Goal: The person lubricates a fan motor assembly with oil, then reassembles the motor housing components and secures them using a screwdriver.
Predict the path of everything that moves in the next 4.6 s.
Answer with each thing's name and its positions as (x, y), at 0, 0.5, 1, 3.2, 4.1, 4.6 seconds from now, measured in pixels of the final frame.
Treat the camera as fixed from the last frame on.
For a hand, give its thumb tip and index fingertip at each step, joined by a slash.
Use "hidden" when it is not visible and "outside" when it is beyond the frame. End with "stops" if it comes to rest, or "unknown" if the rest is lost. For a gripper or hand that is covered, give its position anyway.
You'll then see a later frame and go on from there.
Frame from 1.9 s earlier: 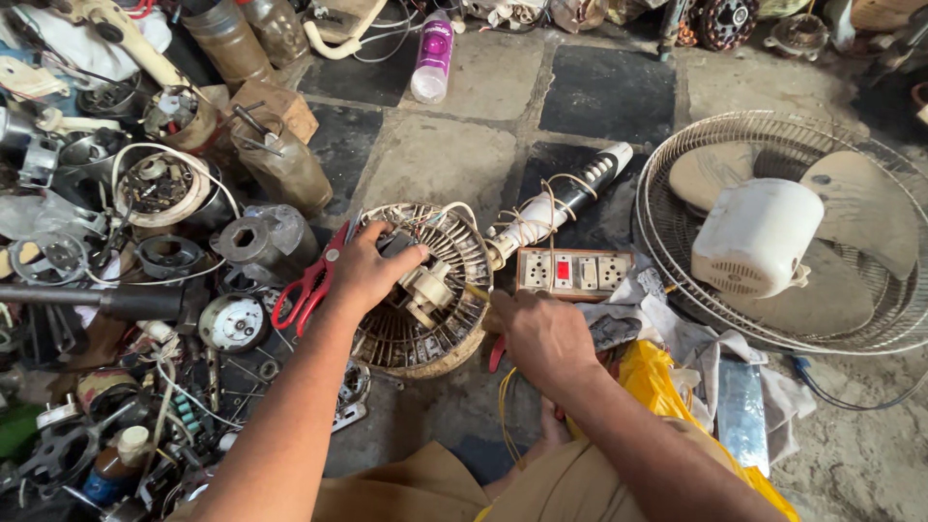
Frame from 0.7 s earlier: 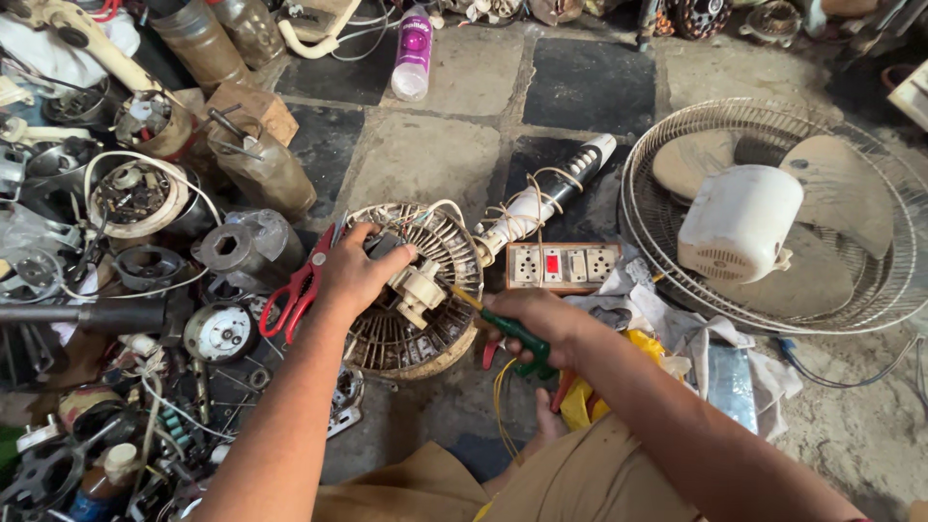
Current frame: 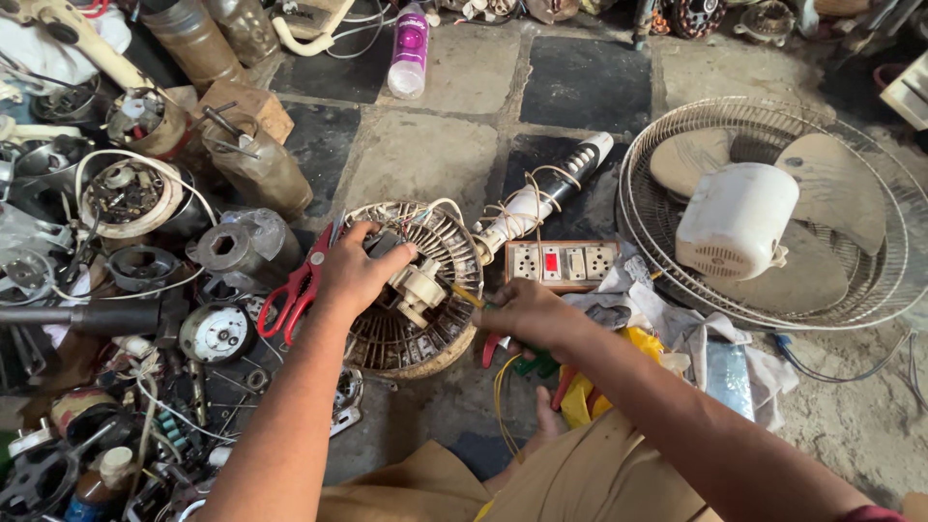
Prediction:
green-handled screwdriver: (487, 307) (482, 290) (490, 306) (487, 303) (486, 285) (492, 302)
right hand: (479, 313)/(490, 317) (497, 315)/(496, 299) (490, 301)/(493, 319) (486, 300)/(486, 297) (490, 304)/(508, 292) (484, 299)/(509, 304)

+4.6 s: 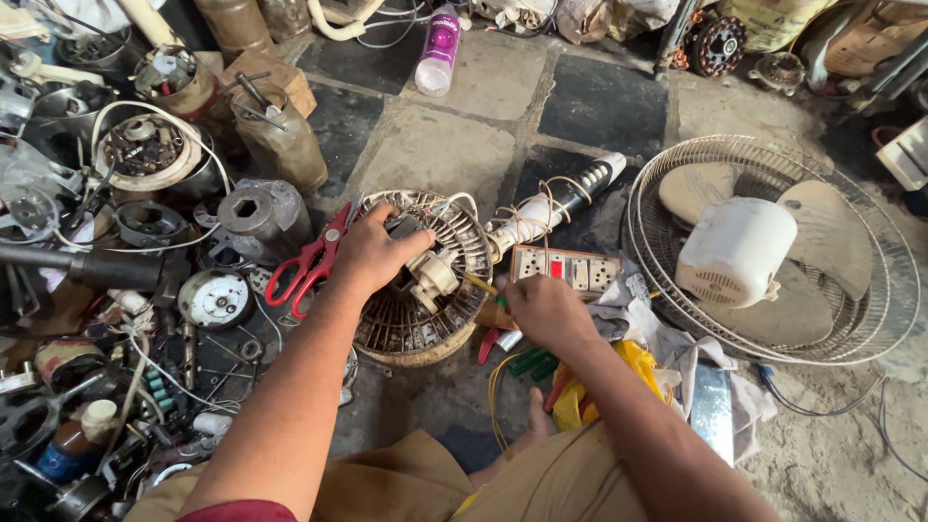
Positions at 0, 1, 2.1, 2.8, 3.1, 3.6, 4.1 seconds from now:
green-handled screwdriver: (500, 297) (502, 299) (492, 297) (498, 296) (524, 278) (498, 299) (494, 297)
left hand: (428, 239)/(396, 216) (429, 237)/(395, 210) (426, 266)/(382, 212) (423, 259)/(389, 213) (412, 253)/(395, 213) stops
right hand: (493, 292)/(516, 301) (492, 308)/(519, 297) (496, 302)/(510, 305) (499, 309)/(508, 290) (531, 304)/(537, 273) (511, 323)/(506, 287) (506, 318)/(503, 286)

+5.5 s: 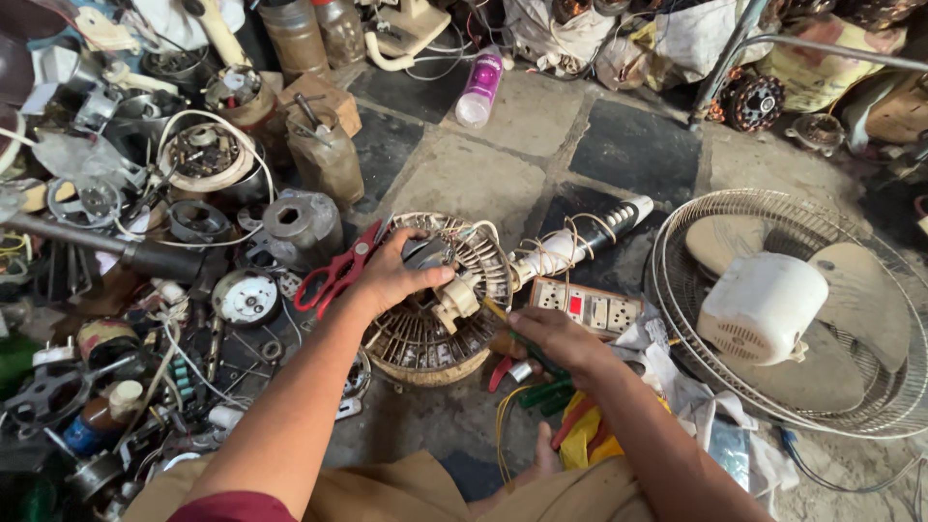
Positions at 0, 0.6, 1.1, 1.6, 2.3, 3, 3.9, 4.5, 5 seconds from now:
green-handled screwdriver: (512, 325) (497, 341) (484, 343) (475, 339) (467, 331) (471, 334) (478, 328) stops
metal fan motor with cream gearbox: (441, 276) (438, 270) (433, 269) (432, 269) (424, 266) (426, 265) (426, 265) (413, 264) (414, 263)
left hand: (446, 277)/(426, 237) (431, 302)/(401, 237) (428, 300)/(392, 233) (426, 297)/(391, 231) (425, 296)/(389, 250) (421, 293)/(389, 248) (424, 294)/(390, 246) (415, 294)/(386, 263) (412, 290)/(400, 271)
right hand: (518, 318)/(509, 331) (505, 361)/(509, 330) (491, 360)/(494, 330) (481, 359)/(483, 327) (474, 349)/(476, 318) (470, 347)/(483, 324) (470, 344)/(495, 322) (475, 335)/(496, 335) (475, 330)/(497, 332)

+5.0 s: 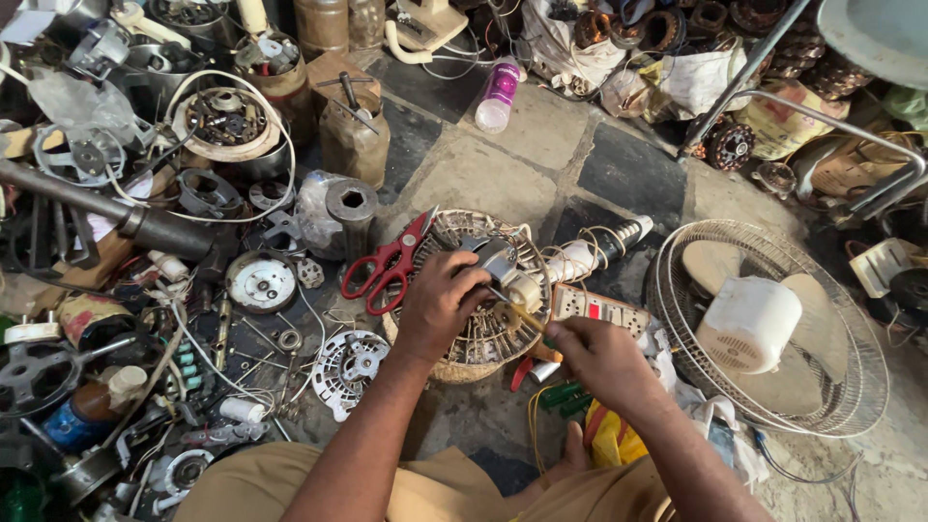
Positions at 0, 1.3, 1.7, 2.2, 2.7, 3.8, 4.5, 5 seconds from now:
left hand: (488, 295)/(484, 276) (498, 263)/(501, 259) (511, 266)/(511, 261) (465, 299)/(446, 244) (488, 296)/(485, 276) (482, 295)/(484, 272) (486, 291)/(472, 259) (488, 292)/(474, 264)
right hand: (549, 338)/(561, 341) (549, 337)/(559, 336) (551, 360)/(574, 337) (547, 330)/(564, 339) (551, 332)/(562, 339) (545, 353)/(549, 331) (546, 334)/(560, 343) (546, 339)/(563, 340)

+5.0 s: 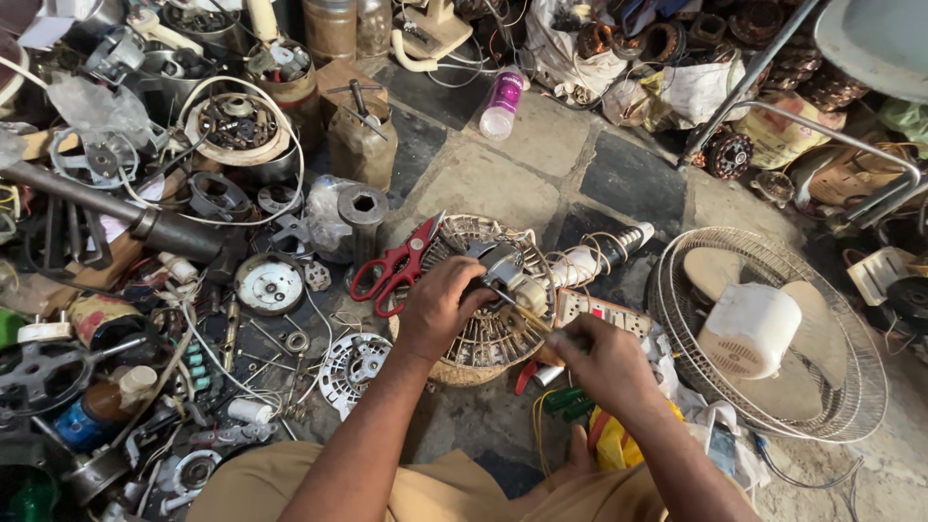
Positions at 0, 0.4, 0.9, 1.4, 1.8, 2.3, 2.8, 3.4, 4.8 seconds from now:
left hand: (492, 296)/(478, 269) (493, 296)/(480, 276) (492, 298)/(480, 275) (491, 298)/(480, 278) (493, 298)/(480, 278) (491, 298)/(481, 277) (491, 299)/(484, 281) (491, 300)/(480, 273) (529, 331)/(456, 249)
right hand: (548, 342)/(565, 344) (547, 337)/(565, 349) (551, 335)/(563, 344) (550, 339)/(572, 340) (543, 351)/(561, 335) (546, 352)/(571, 346) (554, 331)/(568, 356) (549, 340)/(556, 329) (543, 336)/(539, 341)

